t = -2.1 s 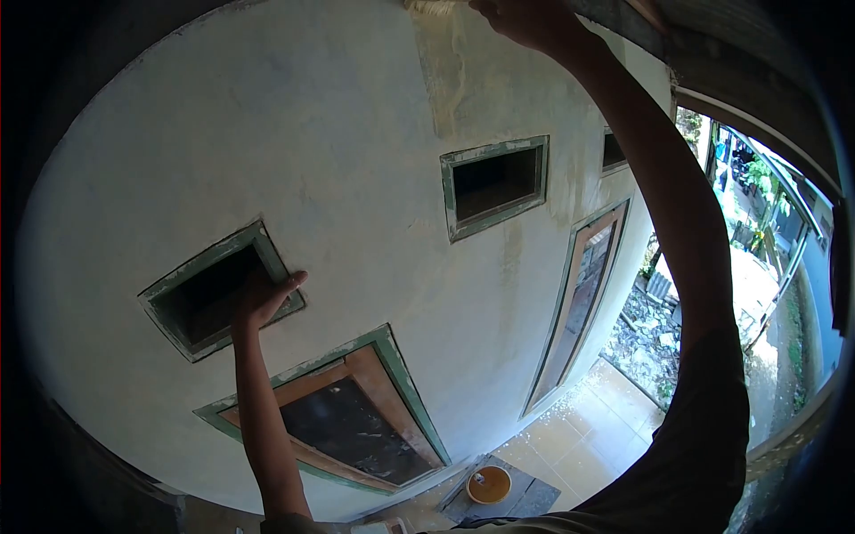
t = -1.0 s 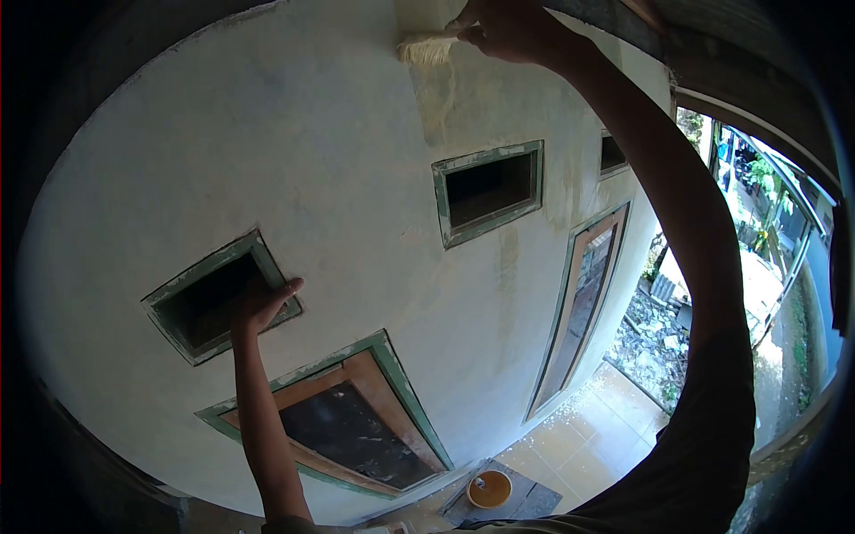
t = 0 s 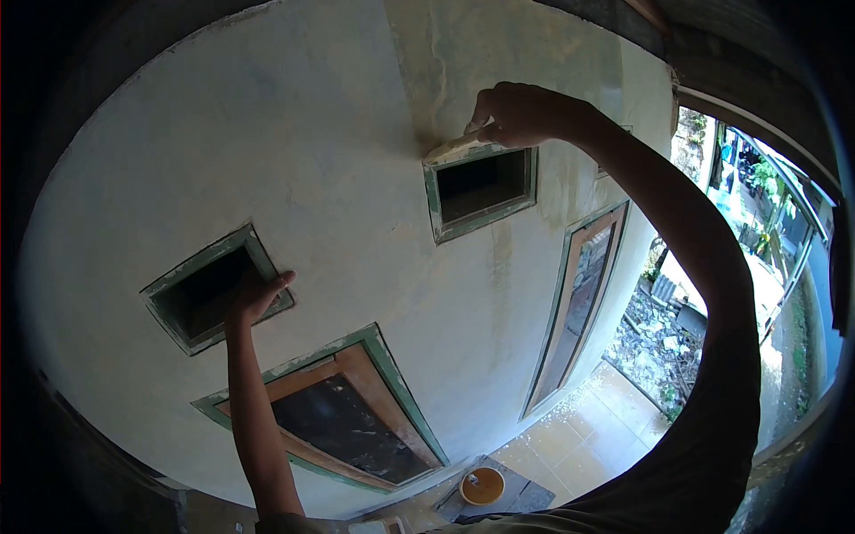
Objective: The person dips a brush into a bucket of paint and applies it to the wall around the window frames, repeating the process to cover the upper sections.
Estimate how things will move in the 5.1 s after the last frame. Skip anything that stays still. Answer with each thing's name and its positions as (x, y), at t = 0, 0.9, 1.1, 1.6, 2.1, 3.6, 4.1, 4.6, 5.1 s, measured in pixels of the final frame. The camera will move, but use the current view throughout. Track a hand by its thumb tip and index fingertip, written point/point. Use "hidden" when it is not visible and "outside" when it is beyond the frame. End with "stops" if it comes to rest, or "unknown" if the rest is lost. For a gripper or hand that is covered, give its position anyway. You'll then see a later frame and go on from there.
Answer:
wide wooden paintbrush: (454, 147) (448, 145) (465, 181) (448, 139) hidden (441, 136) (442, 143) (431, 138) (413, 41)
right hand: (487, 137)/(482, 128) (476, 176)/(470, 166) (494, 201)/(490, 197) (478, 131)/(483, 127) (444, 19)/(445, 14) (472, 128)/(470, 119) (467, 129)/(471, 121) (460, 129)/(461, 118) (446, 63)/(445, 55)

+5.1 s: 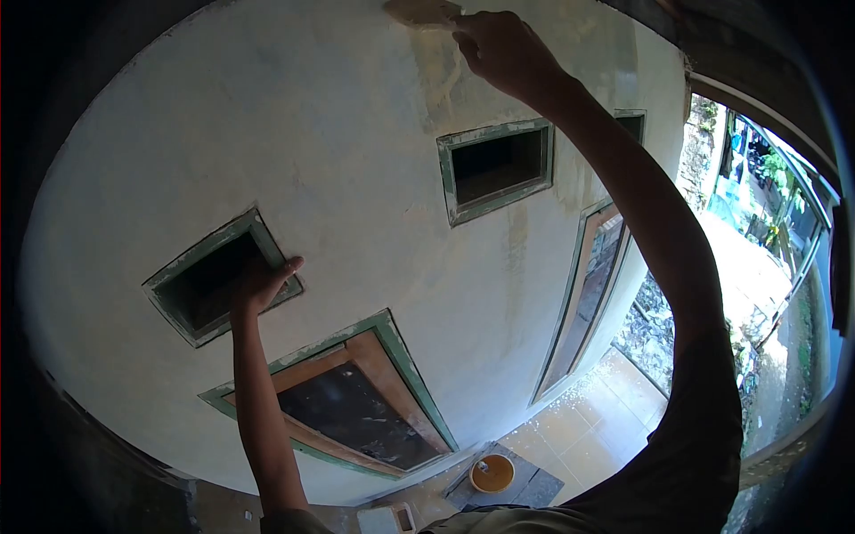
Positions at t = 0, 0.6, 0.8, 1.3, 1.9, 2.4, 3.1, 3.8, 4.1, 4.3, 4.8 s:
wide wooden paintbrush: (427, 13) (468, 72) (457, 121) (513, 111) (528, 124) (514, 99) (524, 128) (522, 114) (516, 75) (521, 42) (531, 164)
right hand: (463, 36)/(461, 28) (503, 113)/(498, 101) (492, 157)/(486, 143) (541, 140)/(538, 133) (560, 131)/(561, 126) (539, 97)/(540, 89) (550, 154)/(547, 145) (551, 121)/(551, 118) (539, 96)/(538, 91) (545, 81)/(543, 68) (558, 177)/(555, 172)

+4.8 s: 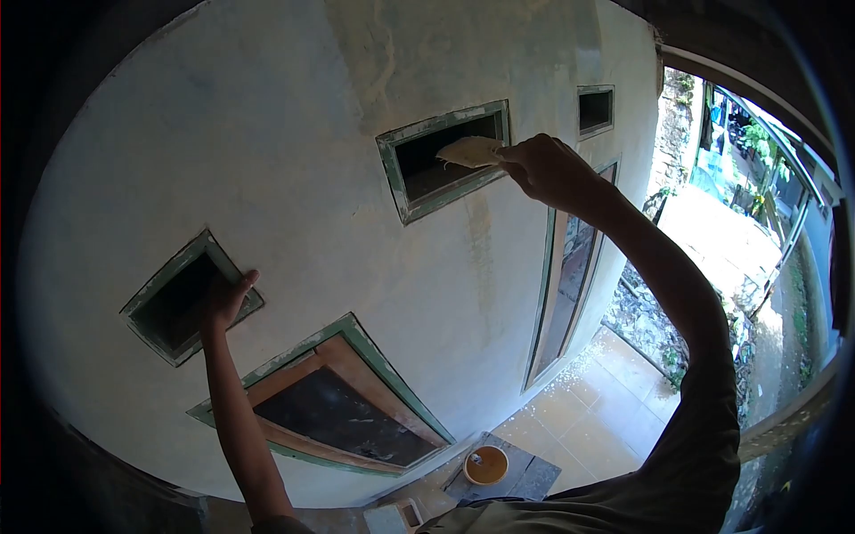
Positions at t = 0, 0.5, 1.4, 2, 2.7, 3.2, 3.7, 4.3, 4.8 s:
wide wooden paintbrush: (474, 152) (441, 109) (450, 154) (441, 99) (437, 160) (421, 119) (433, 75) (345, 28) (388, 128)
right hand: (504, 163)/(502, 158) (471, 114)/(475, 110) (482, 167)/(481, 159) (475, 103)/(474, 98) (470, 163)/(470, 156) (460, 149)/(455, 138) (475, 102)/(469, 86) (378, 54)/(376, 46) (429, 121)/(441, 113)

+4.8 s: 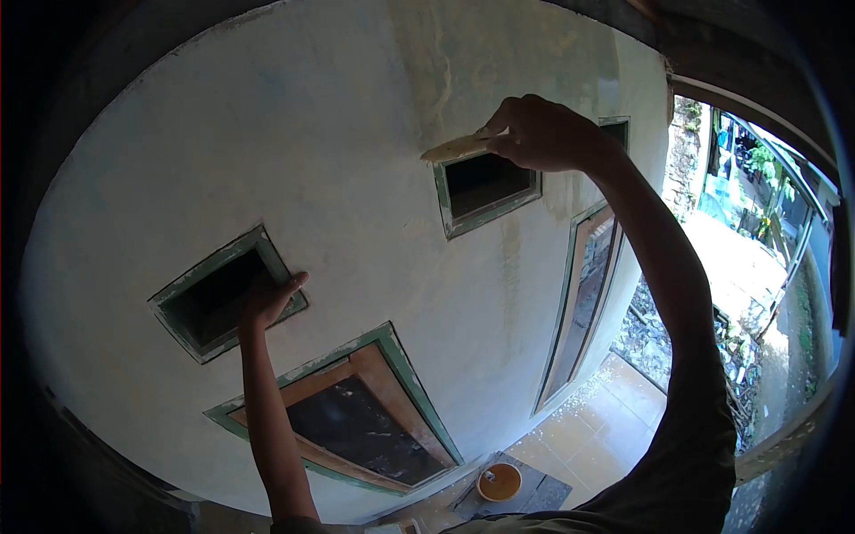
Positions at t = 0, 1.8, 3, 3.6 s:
wide wooden paintbrush: (458, 147) hidden outside (471, 251)
right hand: (496, 145)/(503, 138) outside (410, 2)/outside (506, 272)/(500, 256)

